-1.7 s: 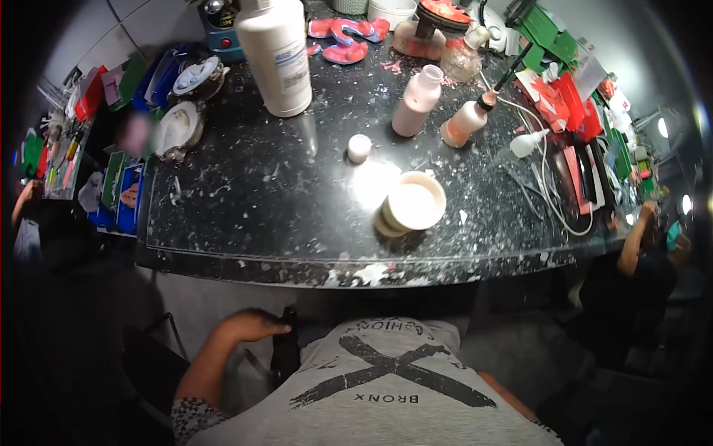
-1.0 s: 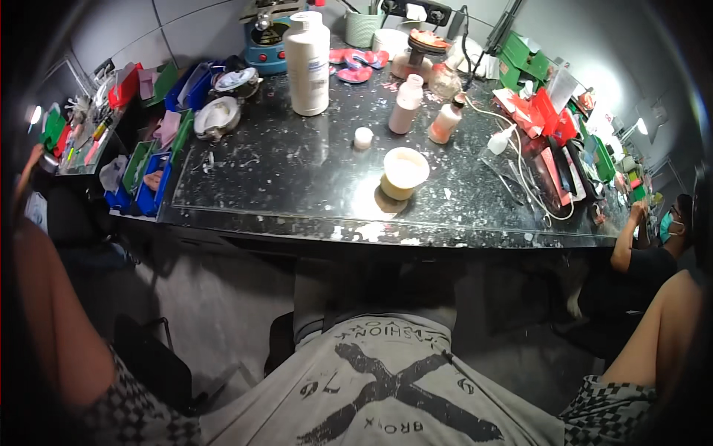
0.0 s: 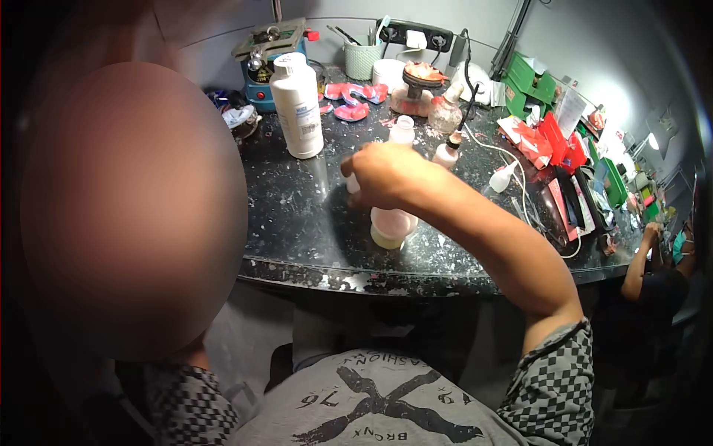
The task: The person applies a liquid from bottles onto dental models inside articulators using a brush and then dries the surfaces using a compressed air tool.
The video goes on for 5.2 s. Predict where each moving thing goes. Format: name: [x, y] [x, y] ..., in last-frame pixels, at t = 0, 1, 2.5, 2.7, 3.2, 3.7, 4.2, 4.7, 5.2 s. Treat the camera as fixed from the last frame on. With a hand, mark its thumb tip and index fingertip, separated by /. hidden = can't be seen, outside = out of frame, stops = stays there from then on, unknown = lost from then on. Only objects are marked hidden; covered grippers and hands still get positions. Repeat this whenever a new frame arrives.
small white bottle cap: [353, 182] hidden hidden [371, 108] [332, 96] stops
small bottle of pink powder: [402, 132] [394, 142] [372, 140] [366, 141] [335, 118] stops
cream mixing cup: [392, 225] [392, 225] [392, 225] [392, 225] [392, 225] [392, 225] [386, 224] [393, 233] [398, 244]
left hand: [185, 115]/[216, 8] [411, 160]/[410, 147] [393, 153]/[394, 143] [380, 147]/[383, 138] [350, 116]/[338, 109] [349, 133]/[316, 110] [223, 280]/[201, 237] [241, 250]/[231, 206] [324, 162]/[303, 130]
right hand: [349, 204]/[347, 181] [397, 128]/[398, 115] [374, 117]/[388, 105] [400, 87]/[393, 58] [482, 135]/[487, 129] [421, 249]/[443, 183] [374, 246]/[390, 175] [381, 254]/[400, 184] [385, 261]/[414, 187]

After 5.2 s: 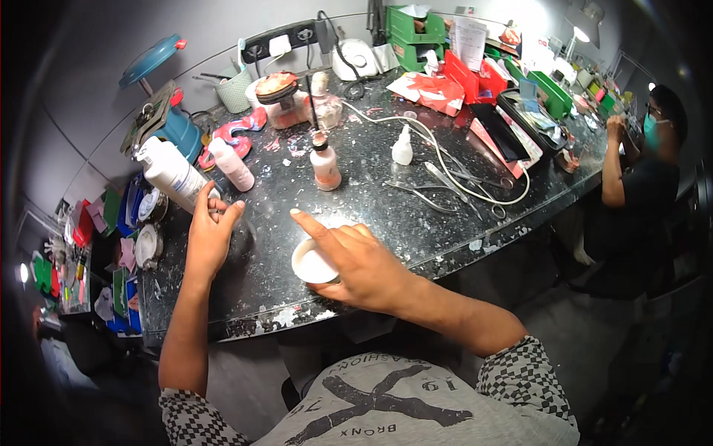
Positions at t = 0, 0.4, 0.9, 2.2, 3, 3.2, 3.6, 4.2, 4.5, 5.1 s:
small white bottle cap: [217, 146] [215, 149] [204, 167] [212, 237] stops
small bottle of pink powder: [233, 167] [230, 167] [222, 193] [239, 252] stops
large white bottle: [174, 176] [174, 176] [174, 176] [188, 169] [116, 251] [117, 252] [123, 248] [132, 243] [141, 241] [135, 247]
metal flask half with white plaster teeth mold: [148, 246] [148, 246] [148, 246] [196, 288] [201, 300] stops
metal flask half with blue dental cast: [152, 205] [152, 205] [152, 205] [152, 205] [152, 205] [152, 205] [166, 202] [222, 191] [248, 194] [206, 231]
left hand: [238, 206]/[215, 183] [251, 176]/[228, 166] [247, 205]/[235, 202] [227, 297]/[175, 272] [147, 257]/[127, 248] [142, 257]/[128, 258] unknown
right hand: [314, 282]/[300, 207] [308, 294]/[317, 199] [323, 287]/[319, 202] [160, 172]/[159, 112] [105, 270]/[94, 217] [132, 232]/[125, 193] [169, 221]/[151, 208] [195, 210]/[226, 185] [218, 200]/[247, 187] [219, 217]/[245, 167]

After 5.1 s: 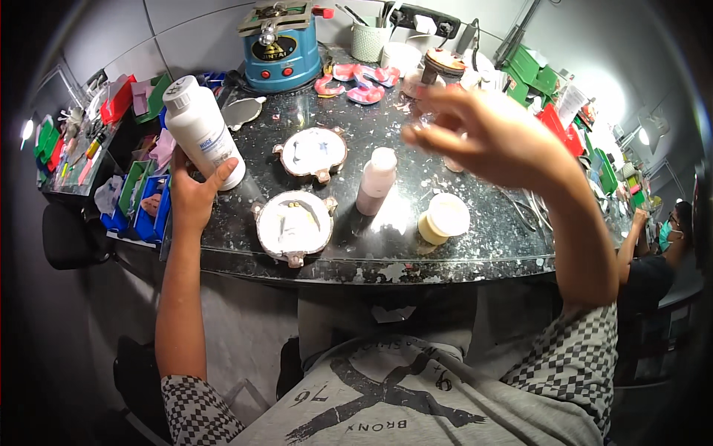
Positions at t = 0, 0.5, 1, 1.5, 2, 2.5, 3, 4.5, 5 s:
small white bottle cap: [383, 158] [382, 160] [308, 51] [289, 70] stops
small bottle of pink powder: [375, 185] [377, 187] [313, 82] [293, 90] [294, 100] stops
cream mixing cup: [444, 219] [435, 179] [359, 109] [335, 103] stops
metal flask half with blue dental cast: [312, 154] [312, 154] [312, 154] [312, 154] [312, 155] [390, 198] [471, 248] stops
small bottle of orange liquid: [455, 164] [455, 164] [455, 164] [455, 164] [455, 164] [455, 164] [455, 164] [422, 133] [416, 142]
black-handled brush: hidden [493, 114] [493, 114] [493, 114] [493, 114] [493, 114] [493, 114] [455, 125] [445, 124]
left hand: [231, 160]/[203, 133] [398, 218]/[376, 142] [331, 92]/[309, 75] [304, 111]/[266, 88] [320, 333]/[280, 312] [333, 316]/[309, 293] [330, 321]/[321, 299] [402, 153]/[409, 122] [409, 164]/[410, 139]
right hand: [404, 145]/[423, 114] [429, 197]/[434, 152] [358, 125]/[371, 84] [332, 118]/[346, 63] [344, 179]/[289, 137] [413, 229]/[384, 158] [491, 249]/[486, 182] [463, 122]/[455, 115] [452, 118]/[442, 120]

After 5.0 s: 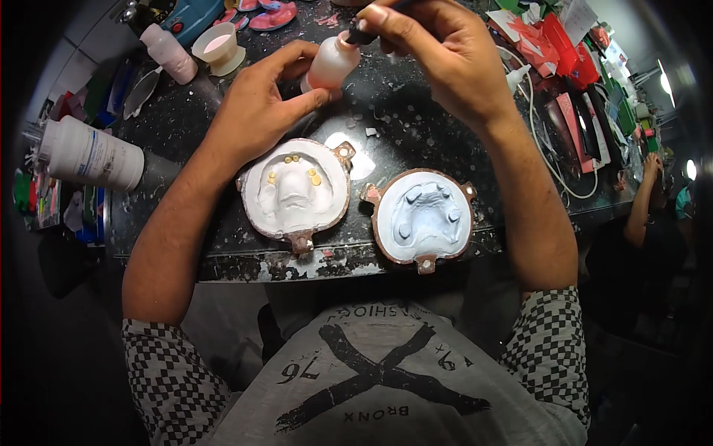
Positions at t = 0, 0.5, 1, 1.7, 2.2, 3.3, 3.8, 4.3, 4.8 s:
small bottle of orange liquid: [331, 65] [334, 80] [346, 79] [349, 83] [340, 84] [348, 79] stops
black-handled brush: [363, 30] [343, 29] [446, 24] [337, 140] [329, 149] [397, 100] [433, 127] [461, 172] [450, 169]
left hand: [327, 98]/[327, 62] [325, 113]/[330, 70] [343, 117]/[337, 63] [335, 119]/[335, 66] [329, 122]/[328, 72] [339, 119]/[336, 65] [340, 119]/[334, 65] stops
right hand: [364, 17]/[354, 24] outside/[330, 6] outside [280, 153]/[288, 151] [272, 165]/[275, 165] [343, 104]/[342, 101] [381, 122]/[380, 129] [423, 156]/[417, 155] [409, 181]/[401, 172]

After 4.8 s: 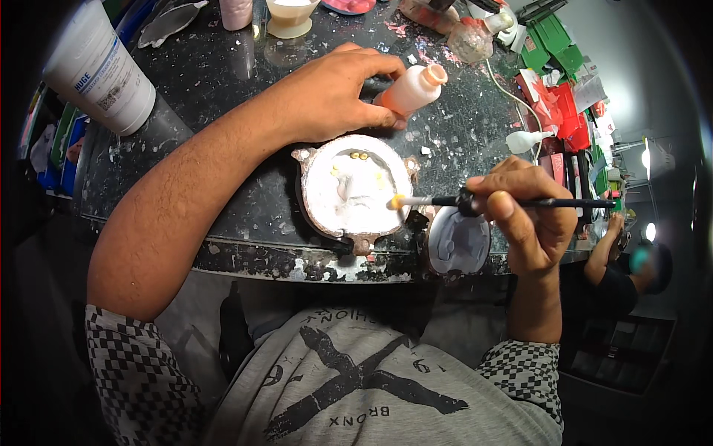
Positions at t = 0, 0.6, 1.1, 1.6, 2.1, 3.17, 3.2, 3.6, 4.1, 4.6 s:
metal flask half with white plaster teeth mold: [355, 188] [355, 188] [355, 188] [344, 182] [353, 183] [346, 174] [344, 175] [343, 194] [333, 192] [334, 192]
black-handled brush: [498, 203] [481, 194] [503, 168] [476, 205] [450, 187] [463, 173] [464, 189] [475, 202] [462, 197] [446, 184]
left hand: [395, 130]/[399, 72] [393, 130]/[399, 76] [389, 117]/[383, 59] [343, 265]/[327, 118] [354, 256]/[299, 116] [344, 244]/[303, 134] [343, 244]/[303, 134] [341, 261]/[323, 170] [346, 262]/[293, 149] [340, 256]/[300, 147]
right hand: [482, 207]/[473, 198] [464, 186]/[461, 190] [505, 167]/[487, 165] [469, 207]/[453, 196] [425, 186]/[413, 183] [446, 155]/[436, 147] [447, 170]/[437, 159] [461, 189]/[458, 170] [426, 194]/[430, 169] [404, 188]/[399, 179]

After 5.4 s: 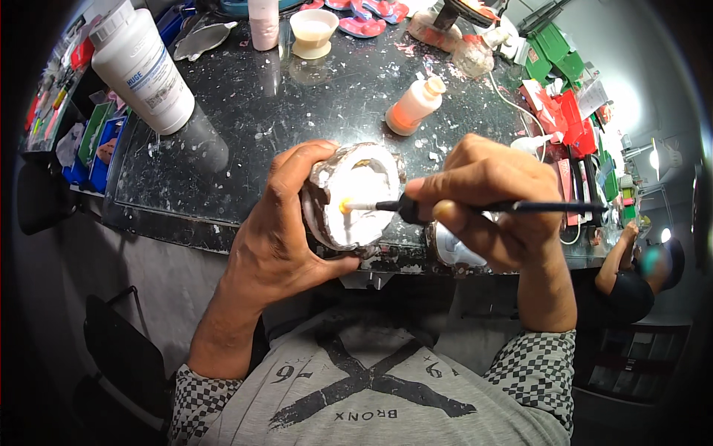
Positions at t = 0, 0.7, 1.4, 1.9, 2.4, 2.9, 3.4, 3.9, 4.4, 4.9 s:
metal flask half with white plaster teeth mold: [354, 197] [365, 199] [365, 198] [352, 205] [284, 171] [310, 189] [341, 196] [353, 200] [353, 203] [326, 199]
black-handled brush: [451, 206] [490, 205] [494, 222] [524, 190] [484, 208] [477, 184] [472, 217] [470, 220] [467, 203] [471, 230]
left hand: [362, 263]/[328, 151] [362, 249]/[344, 160] [354, 250]/[340, 156] [357, 272]/[307, 136] [164, 176]/[284, 88] [214, 139]/[309, 91] [281, 166]/[327, 112] [309, 183]/[338, 118] [310, 194]/[350, 117] [263, 183]/[318, 114]
right hand: [428, 216]/[433, 200] [482, 203]/[479, 188] [481, 223]/[472, 209] [541, 197]/[528, 172] [533, 225]/[505, 191] [513, 199]/[484, 175] [484, 221]/[468, 200] [465, 223]/[453, 208] [453, 207]/[445, 196] [495, 245]/[490, 216]

